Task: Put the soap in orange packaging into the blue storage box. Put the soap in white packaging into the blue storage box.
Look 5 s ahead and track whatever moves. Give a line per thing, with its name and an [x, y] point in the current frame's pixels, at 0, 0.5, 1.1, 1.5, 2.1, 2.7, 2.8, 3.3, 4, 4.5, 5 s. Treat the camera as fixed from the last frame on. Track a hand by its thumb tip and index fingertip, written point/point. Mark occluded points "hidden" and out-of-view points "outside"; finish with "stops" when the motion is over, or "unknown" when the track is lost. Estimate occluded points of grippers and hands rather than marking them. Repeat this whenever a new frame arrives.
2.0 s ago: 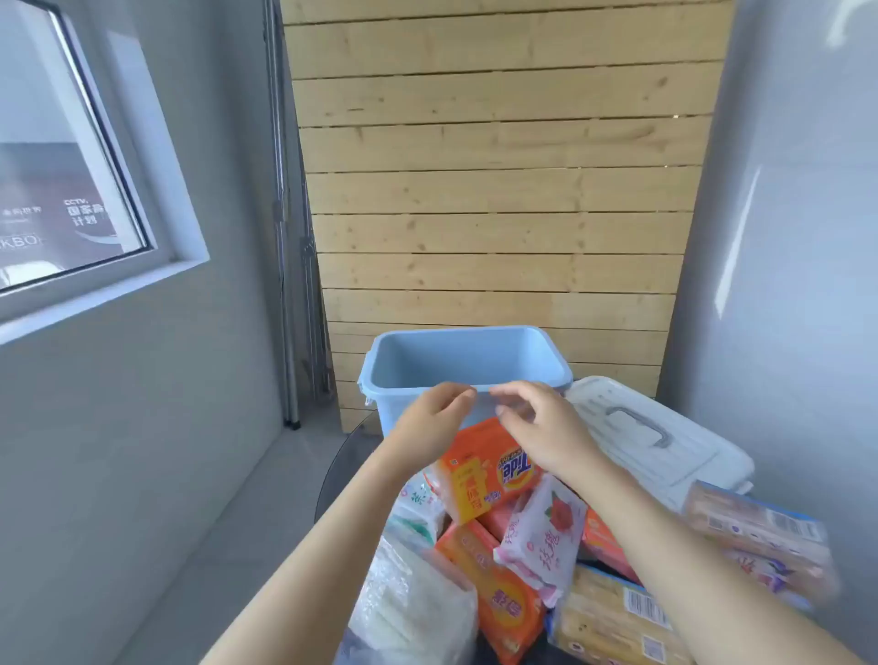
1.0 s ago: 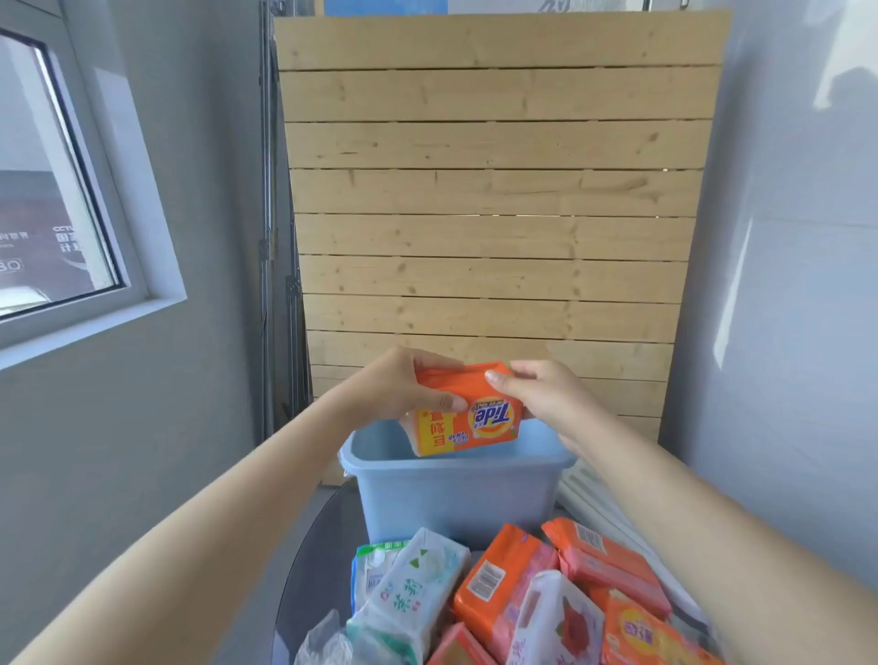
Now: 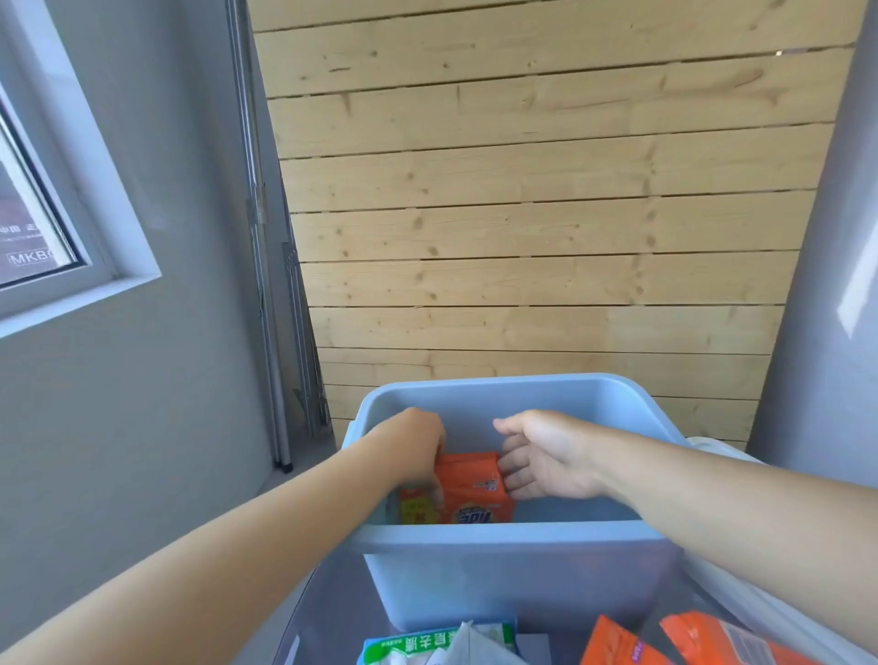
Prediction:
white soap in clear wrap: outside outside outside outside outside outside outside outside [563, 443] [567, 436] [576, 443]
left hand: [443, 499]/[433, 464] [470, 421]/[480, 429] outside outside outside outside outside outside [558, 310]/[515, 354] [560, 365]/[531, 374] [554, 379]/[536, 392]
right hand: [492, 431]/[501, 451] [500, 412]/[503, 449] outside outside unknown

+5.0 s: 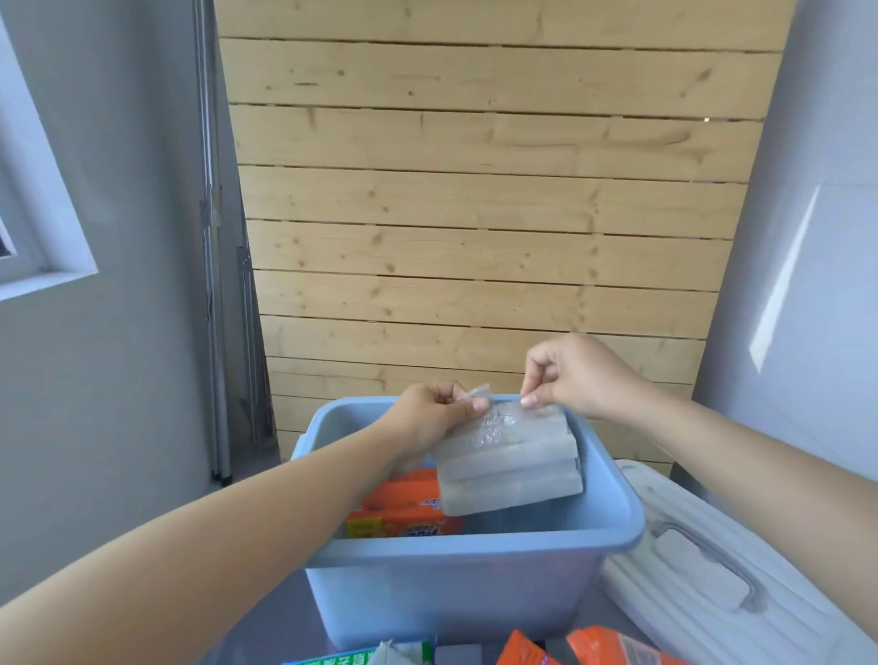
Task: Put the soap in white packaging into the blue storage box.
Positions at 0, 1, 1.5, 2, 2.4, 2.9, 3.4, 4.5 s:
white soap in clear wrap: [508, 463] [508, 503] [508, 504] [506, 508] [504, 505] [496, 504] [493, 491] [491, 486]
left hand: [488, 402]/[470, 414] [499, 467]/[483, 470] [488, 473]/[480, 471] [494, 471]/[493, 473] [475, 528]/[500, 460] [473, 525]/[478, 481] [465, 514]/[473, 482] [462, 514]/[459, 460]
right hand: [522, 407]/[532, 399] [520, 471]/[516, 465] [511, 471]/[503, 459] [532, 490]/[504, 474] [523, 527]/[517, 484] [518, 524]/[526, 490] [513, 520]/[511, 475] [516, 518]/[513, 463]

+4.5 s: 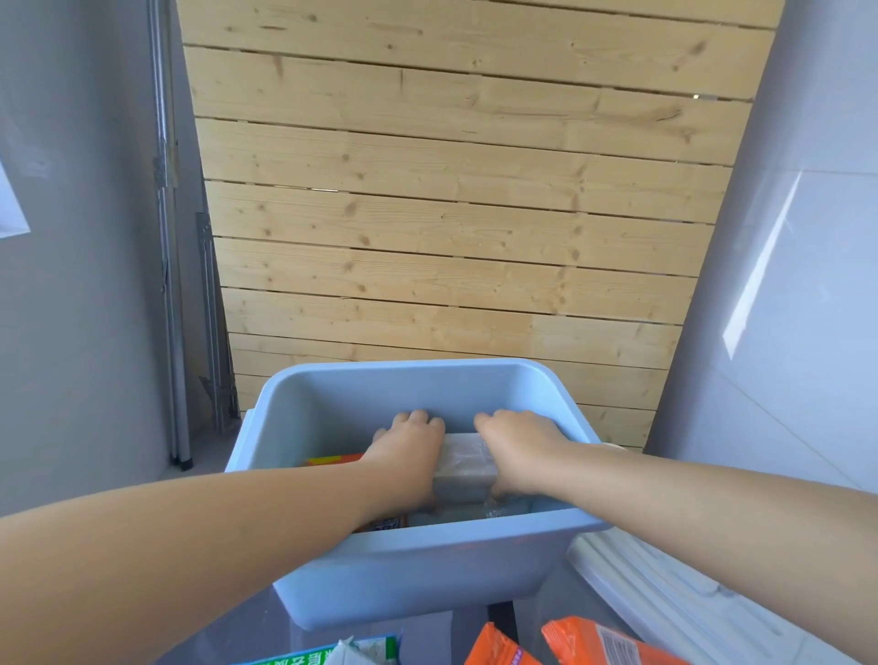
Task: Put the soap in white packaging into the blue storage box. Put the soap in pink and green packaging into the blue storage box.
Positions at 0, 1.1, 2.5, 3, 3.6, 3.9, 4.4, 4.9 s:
white soap in clear wrap: [465, 469] [474, 468] [496, 532] stops
green and white jasmine soap: outside outside outside outside [353, 648] [359, 621] [338, 604] [390, 611]
left hand: [434, 498]/[433, 442] [436, 493]/[439, 429] [522, 652]/[548, 634] outside outside outside outside/[287, 662] outside
right hand: [490, 502]/[489, 444] [497, 501]/[501, 441] outside outside outside/[526, 662] outside outside outside

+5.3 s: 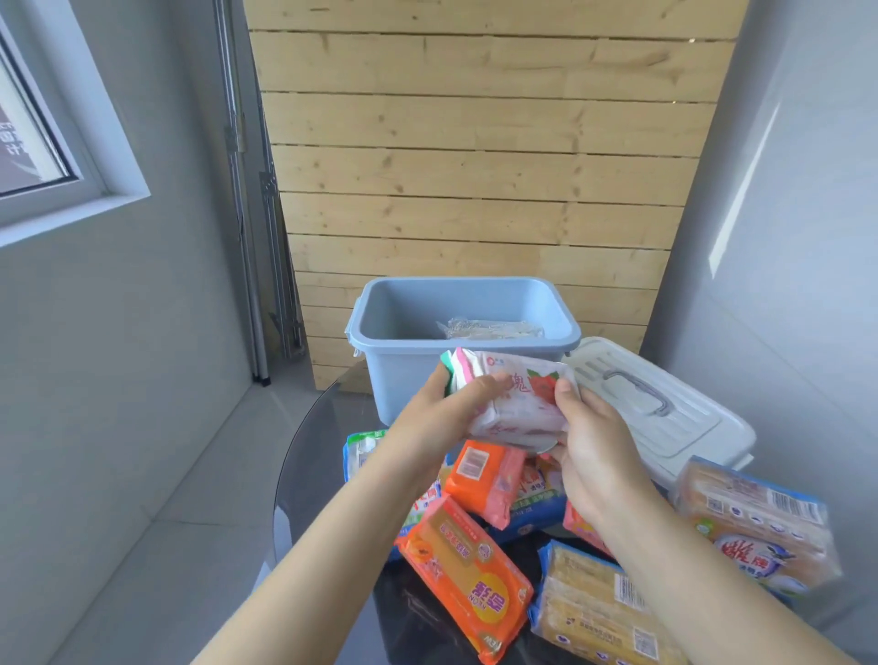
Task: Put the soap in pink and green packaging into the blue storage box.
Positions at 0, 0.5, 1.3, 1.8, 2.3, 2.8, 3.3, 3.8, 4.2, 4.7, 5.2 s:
pink and white rose soap: [513, 391] [505, 276] [498, 302] stops
green and white jasmine soap: [501, 428] [503, 308] [498, 329] [505, 330] stops
tan soap multipack with blue trim: [755, 528] [755, 528] [755, 528] [755, 528] [755, 528] [778, 530] [729, 404] [501, 263] [503, 313] [492, 331] [492, 348]
left hand: [508, 378]/[499, 365] [490, 263]/[489, 286] [494, 286]/[480, 311] [509, 269]/[503, 269] [694, 414]/[707, 408] [727, 517]/[725, 459] [677, 370]/[679, 331] [481, 245]/[482, 226] [480, 296]/[476, 301] [457, 322]/[453, 320] [468, 343]/[470, 348]
right hand: [558, 370]/[528, 370] [533, 259]/[518, 261] [522, 306]/[522, 294] [554, 301]/[546, 281] [725, 435]/[696, 428] [737, 536]/[703, 464] [686, 399]/[663, 339] [494, 271]/[472, 233] [496, 324]/[476, 299] [517, 304]/[514, 312] [500, 319]/[514, 349]

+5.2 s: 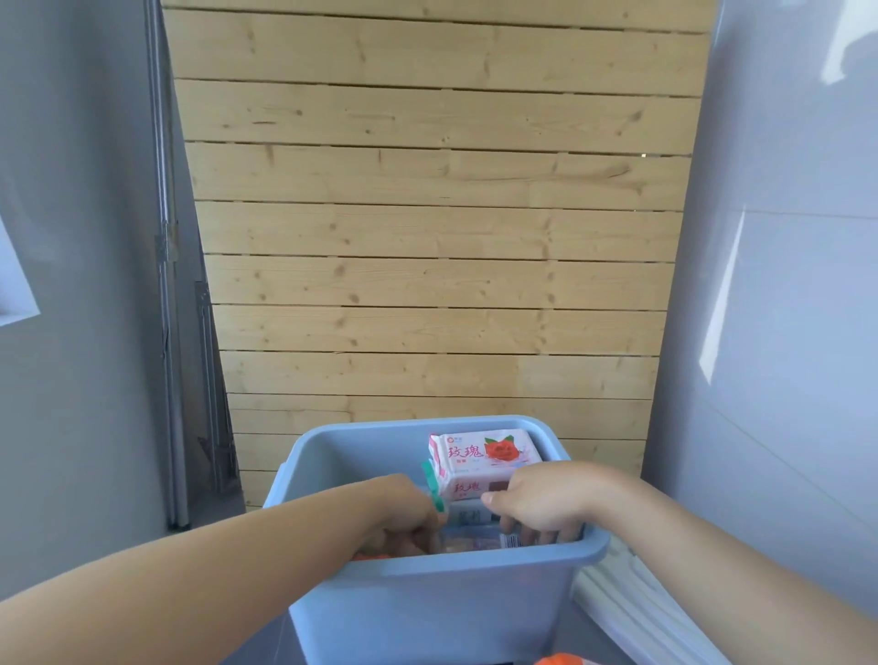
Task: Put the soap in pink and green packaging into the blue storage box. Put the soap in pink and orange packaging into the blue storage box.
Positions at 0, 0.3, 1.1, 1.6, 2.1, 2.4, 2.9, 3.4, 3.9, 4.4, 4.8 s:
pink and orange soap bar: outside outside outside outside outside outside outside outside [522, 585] [401, 474] [376, 489]
pink and orange soap bar: outside outside outside outside outside outside outside outside [507, 502] [406, 426] [386, 445]
left hand: [439, 527]/[442, 537] [443, 499]/[444, 522] [469, 563]/[485, 597] outside outside outside outside outside [474, 448]/[474, 483] [389, 414]/[386, 436] [365, 474]/[338, 436]
right hand: [483, 493]/[505, 532] [482, 485]/[497, 525] [608, 607]/[571, 600] outside outside/[593, 632] outside/[621, 637] outside outside [589, 458]/[551, 499] [449, 394]/[440, 429] [417, 445]/[408, 444]

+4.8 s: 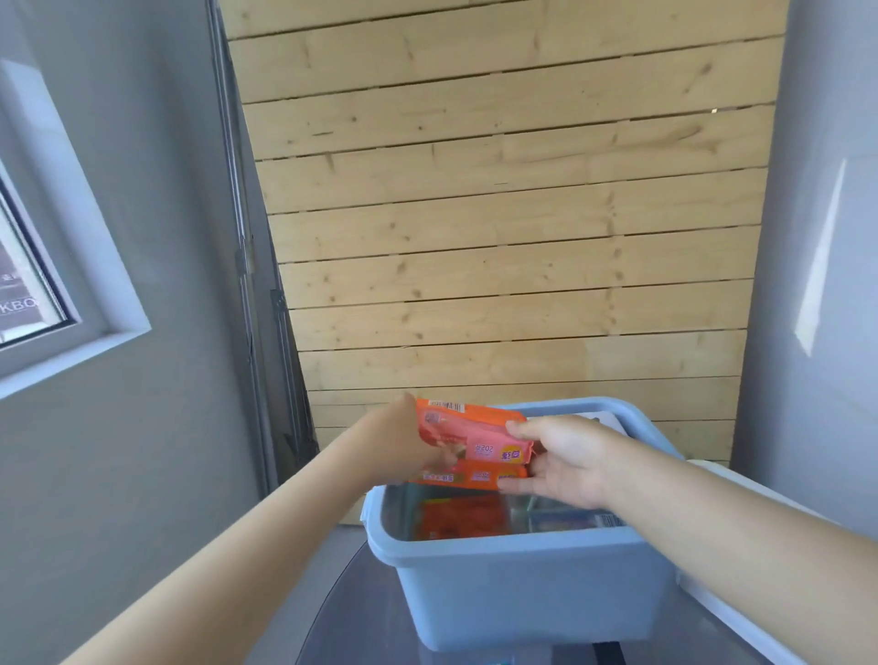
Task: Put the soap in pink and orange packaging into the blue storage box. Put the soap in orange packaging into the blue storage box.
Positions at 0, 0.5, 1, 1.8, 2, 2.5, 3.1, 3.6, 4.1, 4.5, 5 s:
pink and orange soap bar: [469, 473] [465, 503] [481, 510] [475, 516] [464, 517] [470, 515] [474, 523] stops
pink and orange soap bar: [472, 432] [471, 461] [480, 471] [477, 473] [477, 472] [478, 470] [469, 484] stops
left hand: [458, 460]/[425, 425] [457, 501]/[458, 438] [454, 488]/[479, 437] [473, 506]/[480, 439] [476, 469]/[478, 445] [465, 471]/[479, 446] [471, 449]/[486, 431] outside outside outside outside
right hand: [503, 431]/[493, 430] [485, 447]/[488, 456] [495, 461]/[506, 489] [501, 480]/[481, 481] [498, 484]/[473, 465] [502, 482]/[476, 461] [517, 462]/[503, 440] outside outside outside outside

